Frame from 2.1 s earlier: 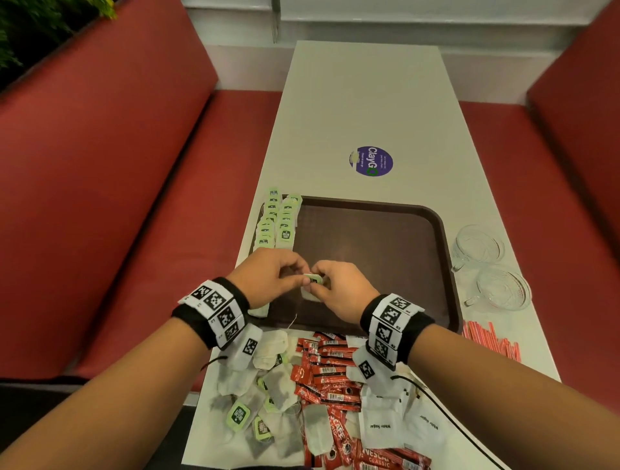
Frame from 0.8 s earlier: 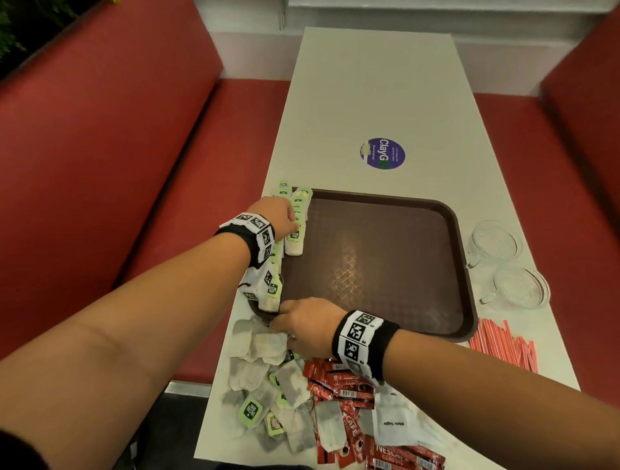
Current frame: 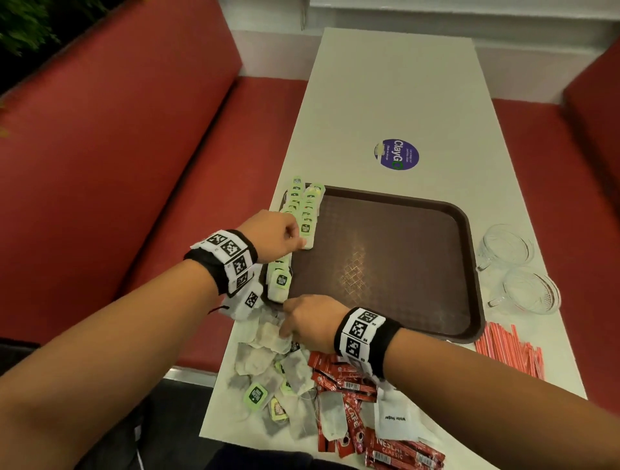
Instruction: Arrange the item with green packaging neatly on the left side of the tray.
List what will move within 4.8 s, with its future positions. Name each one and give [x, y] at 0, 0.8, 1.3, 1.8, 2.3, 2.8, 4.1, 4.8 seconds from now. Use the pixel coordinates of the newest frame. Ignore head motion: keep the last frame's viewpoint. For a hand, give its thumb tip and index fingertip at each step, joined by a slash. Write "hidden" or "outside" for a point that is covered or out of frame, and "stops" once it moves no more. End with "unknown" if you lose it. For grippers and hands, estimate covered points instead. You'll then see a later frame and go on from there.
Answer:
green-tagged tea bag: [268, 335] [268, 335] [287, 317] [335, 300] [337, 302] [302, 238] [308, 245] hidden
green-tagged tea bag: [289, 316] [304, 330] [320, 311] [354, 298] [356, 293] [329, 247] [346, 276] [330, 254]
left hand: [304, 241]/[294, 242] [247, 344]/[253, 324] [280, 303]/[275, 309] [328, 298]/[331, 295] [335, 296]/[328, 291] [297, 248]/[282, 256] [315, 233]/[301, 227] [324, 248]/[323, 249]
right hand: [297, 332]/[286, 339] [304, 334]/[318, 335] [308, 321]/[311, 305] [330, 305]/[342, 310] [330, 299]/[338, 305] [319, 253]/[320, 240] [340, 278]/[343, 280] [320, 259]/[327, 263]

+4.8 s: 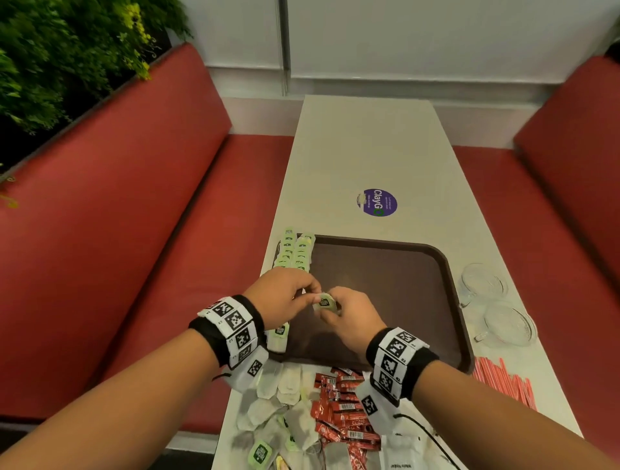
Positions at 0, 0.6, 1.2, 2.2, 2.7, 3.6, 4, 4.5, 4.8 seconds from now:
green-tagged tea bag: [325, 303] [299, 300] [298, 296] [298, 296] [298, 296] [298, 296] hidden hidden hidden
green-tagged tea bag: [268, 381] [268, 381] [268, 381] [263, 383] [272, 379] [306, 331] [299, 302] [303, 305] [303, 305]
green-tagged tea bag: [289, 385] [289, 385] [289, 385] [292, 356] [286, 356] [327, 336] [347, 331] [358, 326] [359, 324]
left hand: [320, 297]/[319, 299] [295, 290]/[294, 289] [317, 289]/[297, 280] [252, 393]/[265, 376] [269, 385]/[273, 378] [303, 331]/[303, 332] [296, 300]/[287, 286] [313, 289]/[293, 287] [307, 294]/[293, 290]
right hand: [316, 307]/[323, 311] [314, 375]/[287, 369] [297, 371]/[283, 376] [296, 362]/[309, 362] [294, 361]/[296, 361] [304, 336]/[308, 343] [332, 332]/[329, 328] [344, 328]/[340, 328] [347, 327]/[346, 319]

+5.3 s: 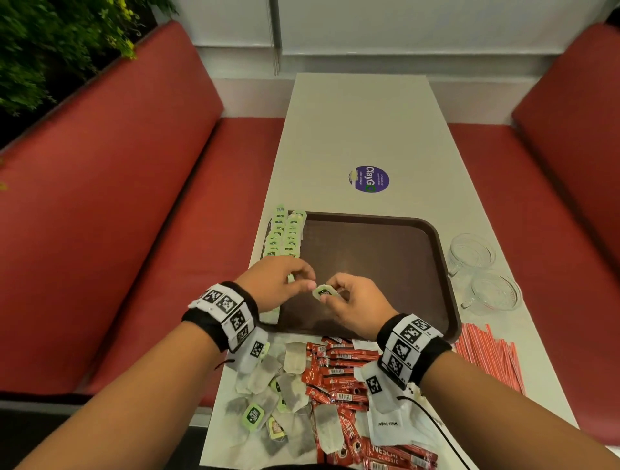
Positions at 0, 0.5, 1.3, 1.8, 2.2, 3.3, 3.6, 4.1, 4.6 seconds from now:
green-tagged tea bag: [325, 293] [314, 304] [286, 284] stops
green-tagged tea bag: [295, 358] [295, 358] [295, 358] [286, 358] [302, 349] [295, 337] [302, 336] [300, 338] [306, 319]
green-tagged tea bag: hidden hidden hidden hidden hidden [259, 371] [256, 379] [269, 356] [286, 323]
left hand: [316, 284]/[313, 282] [310, 304]/[310, 303] [280, 279]/[278, 269] [302, 287]/[283, 284] [298, 278]/[282, 274] [266, 341]/[269, 339] [247, 399]/[255, 374] [270, 353]/[270, 348] [288, 320]/[291, 317]
right hand: [321, 296]/[323, 298] [305, 309]/[314, 315] [303, 367]/[288, 350] [297, 360]/[293, 361] [299, 356]/[295, 355] [302, 339]/[315, 342] [306, 340]/[318, 340] [291, 352]/[284, 341] [285, 328]/[291, 330]

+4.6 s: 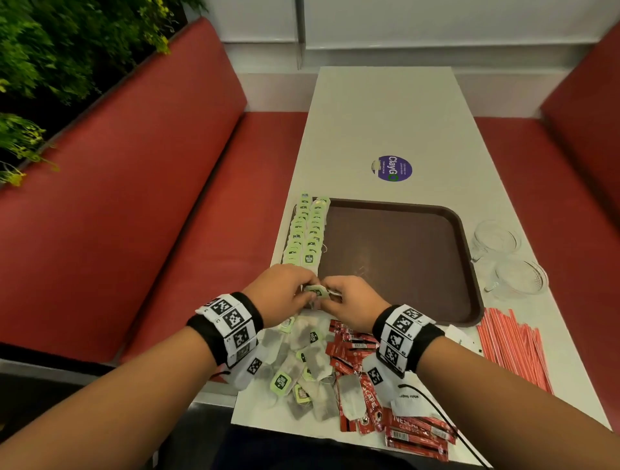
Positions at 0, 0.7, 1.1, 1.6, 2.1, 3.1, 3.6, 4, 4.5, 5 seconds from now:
green-tagged tea bag: [333, 293] [348, 288] [348, 286] [343, 281] [332, 286] [312, 270] stops
green-tagged tea bag: [316, 293] [313, 268] [314, 266] [314, 266] [314, 266] hidden hidden hidden hidden hidden
green-tagged tea bag: hidden [319, 361] [319, 361] [319, 361] [319, 361] [319, 361] [320, 352] [322, 327] [339, 324] [342, 303]
left hand: [316, 293]/[319, 291] [310, 262]/[306, 254] [315, 287]/[311, 271] [299, 261]/[298, 259] [307, 276]/[285, 276] [307, 269]/[305, 258] [314, 289]/[312, 273] [311, 283]/[310, 285] [298, 335]/[306, 316] [310, 325]/[308, 319]
right hand: [312, 300]/[319, 302] [344, 290]/[349, 290] [344, 290]/[349, 290] [340, 289]/[338, 288] [332, 288]/[327, 288] [325, 380]/[311, 359] [317, 360]/[309, 353] [326, 321]/[327, 323] [337, 308]/[348, 314] [340, 306]/[342, 304]

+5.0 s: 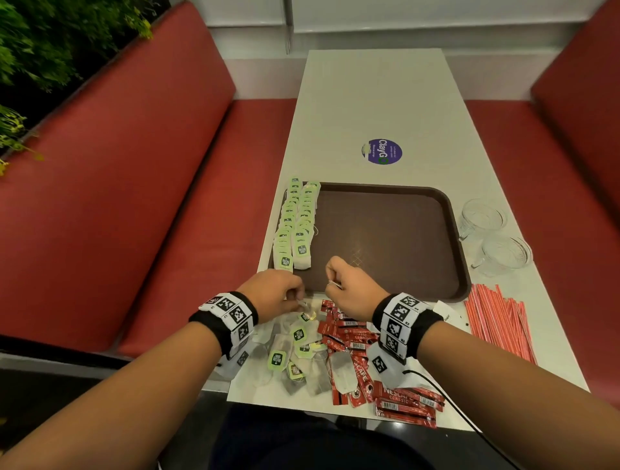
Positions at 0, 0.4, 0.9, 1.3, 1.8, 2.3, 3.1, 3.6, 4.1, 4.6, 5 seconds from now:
green-tagged tea bag: [332, 283] [333, 282] [343, 270] [340, 271] [351, 275] [340, 272] [324, 271] [298, 262] [301, 268] [297, 273] [297, 273]
green-tagged tea bag: [303, 303] [310, 278] [323, 274] [322, 268] [301, 269] [304, 264] hidden hidden hidden hidden hidden
green-tagged tea bag: hidden hidden hidden hidden hidden hidden hidden hidden hidden [317, 307] [305, 294]
left hand: [302, 306]/[300, 299] [302, 287]/[300, 284] [322, 271]/[321, 260] [323, 270]/[324, 269] [295, 261]/[296, 254] [308, 251]/[299, 246] [319, 263]/[318, 263] [292, 255]/[293, 251] [299, 260]/[295, 250] [306, 255]/[294, 254] [279, 303]/[256, 297]
right hand: [330, 286]/[332, 284] [311, 283]/[323, 294] [323, 280]/[327, 265] [321, 277]/[323, 278] [348, 277]/[354, 279] [335, 274]/[339, 275] [317, 270]/[321, 272] [308, 301]/[309, 292] [308, 333]/[305, 316] [311, 318]/[314, 313] [313, 302]/[317, 297]

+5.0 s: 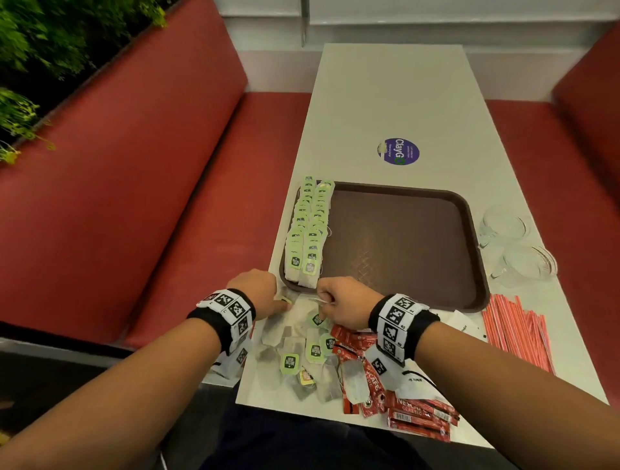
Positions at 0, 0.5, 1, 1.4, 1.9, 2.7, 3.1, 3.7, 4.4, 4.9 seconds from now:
green-tagged tea bag: [282, 295] [270, 290] [324, 262] [343, 217] [340, 196] [342, 193] hidden hidden hidden hidden
green-tagged tea bag: [318, 298] [326, 293] [339, 270] [362, 247] [378, 236] [378, 238] [377, 226] [358, 199] [343, 199] hidden
left hand: [290, 305]/[267, 298] [275, 292]/[260, 291] [325, 265]/[331, 256] [338, 209]/[339, 208] [335, 189]/[335, 187] [335, 194]/[334, 193] [384, 213]/[368, 211] [354, 191]/[354, 191] [347, 188]/[336, 187] [359, 192]/[349, 193]
right hand: [326, 307]/[331, 302] [322, 303]/[315, 296] [319, 271]/[326, 273] [350, 245]/[352, 235] [374, 236]/[382, 238] [372, 240]/[376, 240] [372, 227]/[376, 227] [363, 251]/[364, 240] [376, 301]/[373, 297] [372, 298]/[368, 290]

